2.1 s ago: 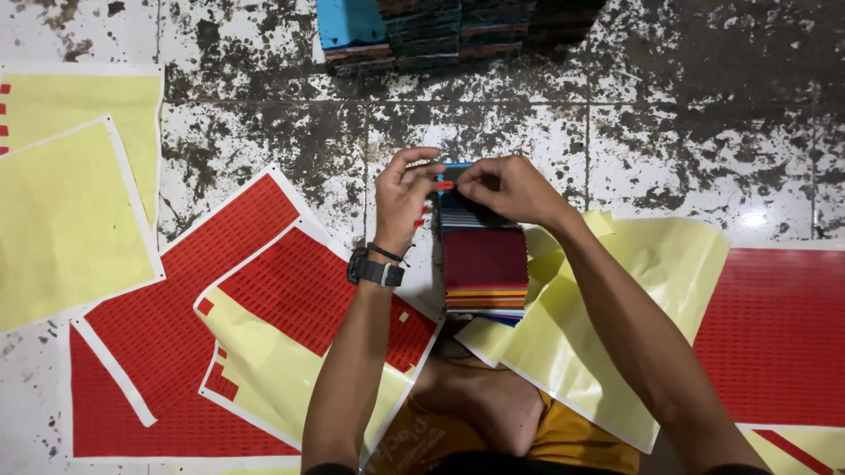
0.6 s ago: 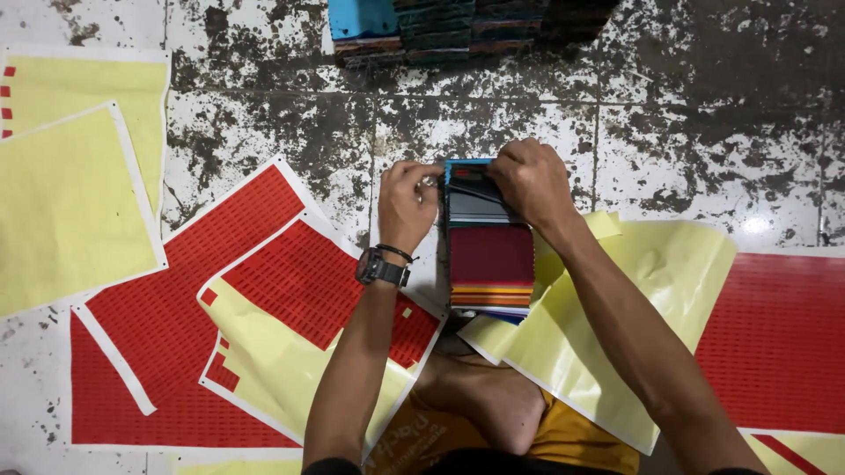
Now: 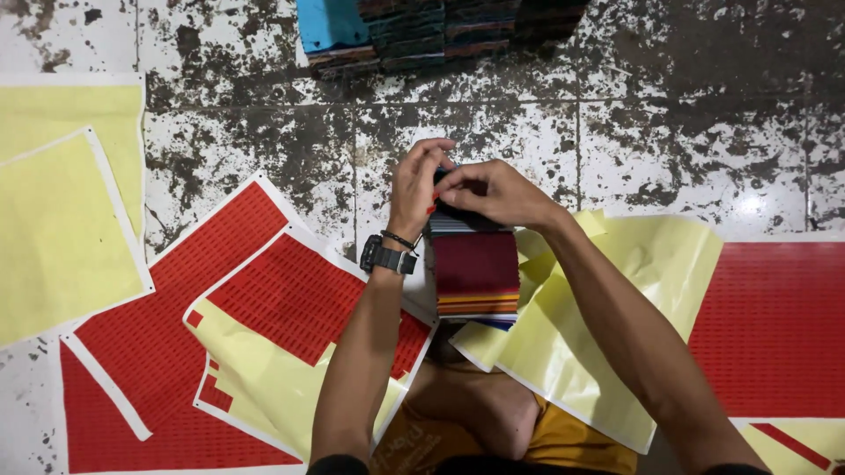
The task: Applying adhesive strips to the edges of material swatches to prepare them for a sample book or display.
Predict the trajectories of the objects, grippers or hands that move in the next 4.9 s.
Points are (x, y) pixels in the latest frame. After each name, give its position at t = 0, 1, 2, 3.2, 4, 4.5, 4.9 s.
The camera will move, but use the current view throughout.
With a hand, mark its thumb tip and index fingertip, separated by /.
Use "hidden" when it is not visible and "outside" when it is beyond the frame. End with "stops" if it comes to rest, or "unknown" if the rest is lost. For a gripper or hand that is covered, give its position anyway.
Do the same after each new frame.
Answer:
small red adhesive strip: (430, 210) hidden (417, 201) (448, 182) (451, 182) hidden hidden
left hand: (439, 152)/(454, 145) (425, 195)/(444, 186) (414, 144)/(431, 136) (407, 181)/(417, 173) (419, 189)/(436, 173) (414, 176)/(428, 171) (423, 173)/(438, 170)
right hand: (450, 203)/(445, 197) (458, 188)/(460, 188) (459, 209)/(454, 200) (457, 187)/(459, 190) (485, 175)/(481, 173) stops

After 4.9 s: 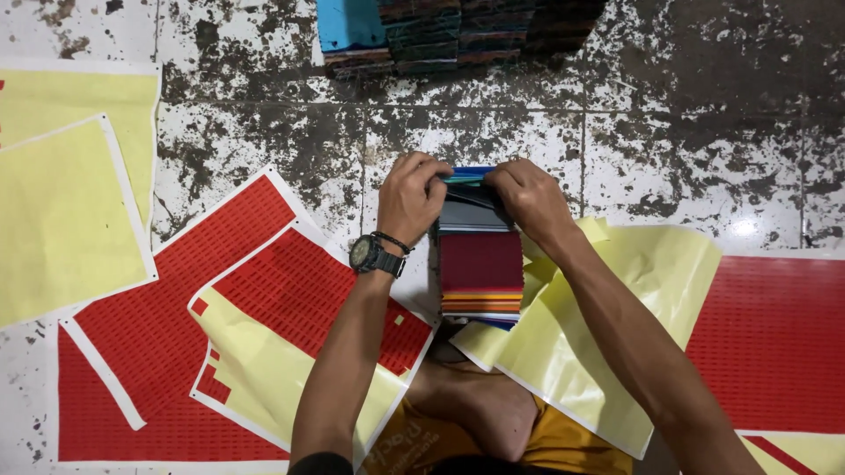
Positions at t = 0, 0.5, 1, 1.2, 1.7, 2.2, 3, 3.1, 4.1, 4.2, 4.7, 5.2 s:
multicolored fabric swatch bundle with blue cover: (479, 245) (478, 243) (483, 249) (482, 250) (485, 247) (488, 246) (488, 246) (487, 246) (496, 251) (497, 217) (481, 222) (477, 229)
left hand: (434, 177)/(450, 175) (451, 187)/(463, 186) (458, 212)/(458, 199) (461, 208)/(457, 194) (447, 224)/(453, 170) (458, 217)/(455, 159) (469, 214)/(475, 181) (474, 223)/(483, 198) (480, 223)/(503, 203) (472, 182)/(495, 162) (480, 164)/(462, 143) (468, 171)/(458, 137)
right hand: (493, 177)/(490, 180) (494, 203)/(495, 197) (488, 233)/(464, 184) (491, 237)/(464, 178) (489, 228)/(460, 172) (491, 178)/(472, 150) (477, 318)/(460, 317) (480, 315)/(463, 306) (503, 289)/(488, 260) (516, 246)/(511, 237) (495, 205)/(492, 186) (482, 208)/(503, 186)

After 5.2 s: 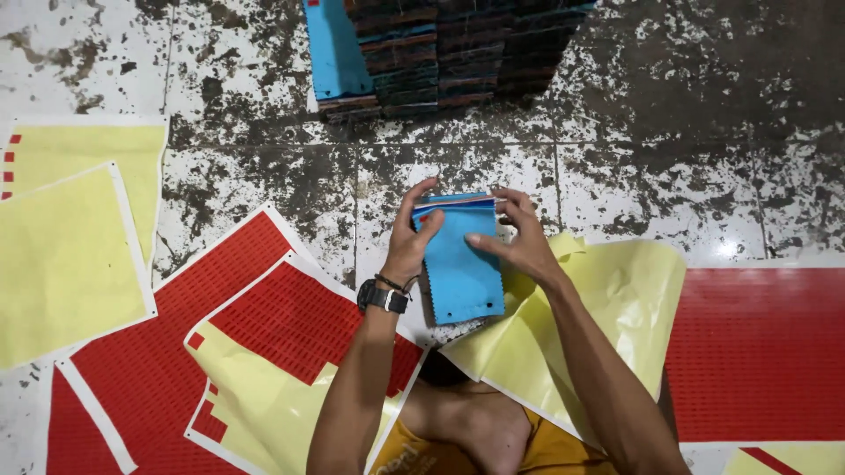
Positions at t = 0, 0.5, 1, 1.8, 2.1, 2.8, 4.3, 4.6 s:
multicolored fabric swatch bundle with blue cover: (461, 260) (445, 252) (357, 173) (330, 14) (329, 22) (336, 26) (341, 64) (341, 64)
left hand: (447, 209)/(438, 178) (405, 201)/(392, 185) (306, 113)/(293, 107) outside outside outside (612, 408)/(604, 346) (601, 392)/(600, 341)
right hand: (465, 241)/(484, 219) (461, 293)/(471, 262) (393, 208)/(402, 186) (338, 68)/(335, 68) (339, 76)/(338, 77) (341, 77)/(347, 89) (639, 354)/(649, 336) (642, 357)/(661, 339)

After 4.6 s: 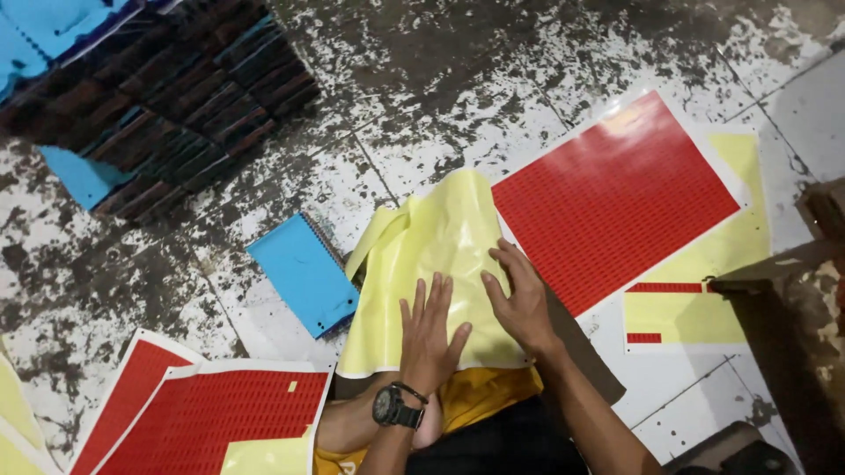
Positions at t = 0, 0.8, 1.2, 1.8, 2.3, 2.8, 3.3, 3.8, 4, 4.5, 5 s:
full red sticker sheet: (614, 202) (614, 202) (614, 202) (635, 201) (652, 200) (661, 202) (669, 205) (579, 204) (512, 235) stops
left hand: (468, 322)/(452, 280) (483, 327)/(461, 284) (513, 224)/(524, 215) (513, 191)/(517, 175) (541, 176)/(538, 173) (559, 174)/(557, 165) (585, 154)/(569, 165) (481, 145)/(490, 138) (378, 177)/(380, 165) (461, 341)/(437, 307) (476, 350)/(454, 312)
right hand: (485, 275)/(491, 251) (488, 274)/(492, 243) (614, 284)/(637, 284) (629, 291)/(646, 302) (645, 292)/(652, 299) (702, 292)/(694, 294) (709, 294)/(684, 292) (604, 309)/(609, 305) (539, 345)/(541, 326) (541, 318)/(552, 323) (539, 340)/(552, 340)

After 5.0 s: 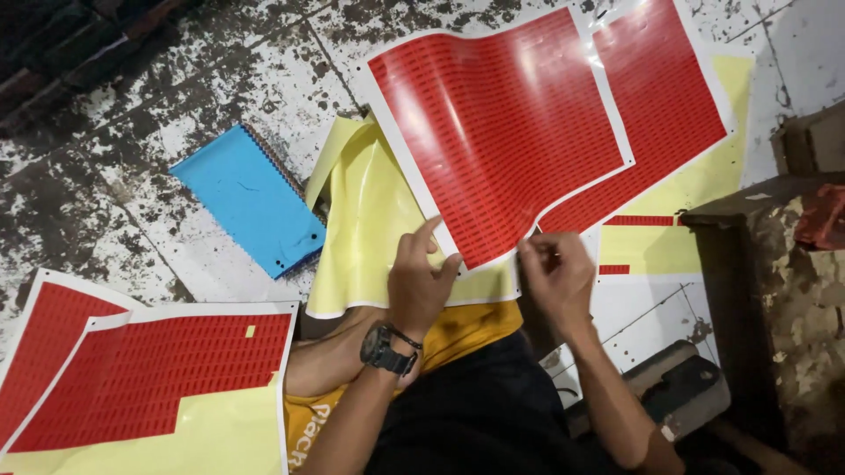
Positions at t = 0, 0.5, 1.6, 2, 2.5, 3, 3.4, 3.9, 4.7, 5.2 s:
full red sticker sheet: (499, 136) (500, 130) (516, 121) (518, 118) (527, 111) (526, 112) (525, 114) (522, 110) (533, 110) (534, 108)
left hand: (463, 255)/(438, 218) (471, 260)/(475, 240) (501, 266)/(494, 259) (493, 263)/(487, 258) (491, 256)/(496, 226) (488, 260)/(482, 224) (474, 252)/(467, 216) (483, 255)/(465, 203) (469, 239)/(476, 205) (489, 243)/(473, 205)
right hand: (523, 244)/(534, 244) (476, 271)/(503, 254) (505, 288)/(498, 267) (507, 283)/(495, 264) (492, 253)/(506, 245) (497, 268)/(496, 256) (482, 248)/(501, 234) (486, 264)/(490, 247) (486, 245)/(502, 235) (485, 262)/(490, 249)

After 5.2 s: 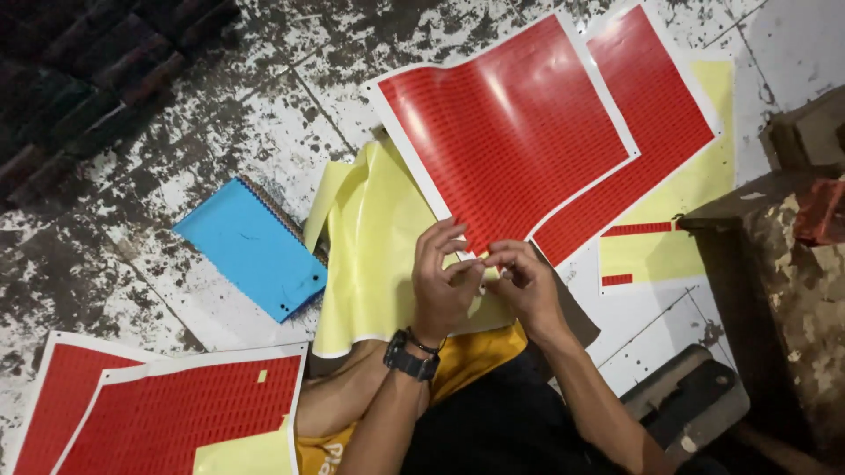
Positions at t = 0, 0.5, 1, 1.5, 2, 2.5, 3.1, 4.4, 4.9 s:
multicolored fabric swatch bundle with blue cover: (252, 248) (252, 248) (252, 248) (252, 248) (252, 248) (252, 248) (252, 248) (252, 248) (268, 268)
full red sticker sheet: (504, 135) (497, 130) (495, 126) (492, 122) (495, 125) (498, 134) stops
small red adhesive strip: hidden hidden (433, 201) (424, 199) (424, 201) (412, 195) (373, 208) hidden hidden
left hand: (482, 262)/(462, 226) (454, 241)/(447, 215) (454, 234)/(442, 209) (423, 226)/(422, 197) (423, 233)/(422, 201) (397, 224)/(404, 193) (346, 245)/(385, 221) (210, 256)/(200, 244) (213, 260)/(195, 233)
right hand: (482, 279)/(486, 265) (469, 252)/(484, 246) (472, 246)/(483, 239) (436, 281)/(453, 249) (473, 239)/(476, 237) (424, 295)/(430, 286) (434, 231)/(430, 216) (224, 227)/(223, 228) (233, 212)/(223, 207)

